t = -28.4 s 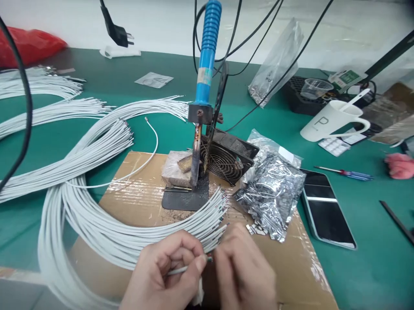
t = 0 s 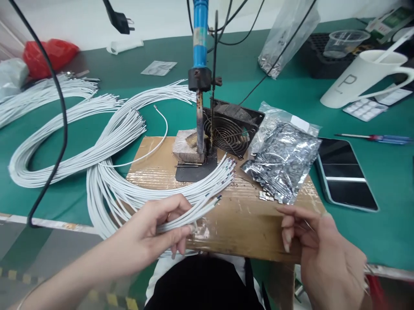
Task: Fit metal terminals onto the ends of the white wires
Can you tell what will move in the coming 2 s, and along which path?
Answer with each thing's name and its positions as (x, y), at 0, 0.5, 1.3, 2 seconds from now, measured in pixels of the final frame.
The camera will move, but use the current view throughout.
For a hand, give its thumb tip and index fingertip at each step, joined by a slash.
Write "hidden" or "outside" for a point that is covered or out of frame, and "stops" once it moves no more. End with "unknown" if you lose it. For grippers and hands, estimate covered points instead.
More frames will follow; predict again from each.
small bunch of white wires: (186, 219) (188, 217) (181, 202) (182, 215)
thin solder wire: (309, 226) (311, 238) (269, 224) (235, 212)
left hand: (194, 225)/(187, 237) (204, 210)/(203, 227) (197, 197)/(192, 206) (205, 210)/(194, 223)
right hand: (322, 214)/(282, 211) (327, 221)/(274, 217) unknown

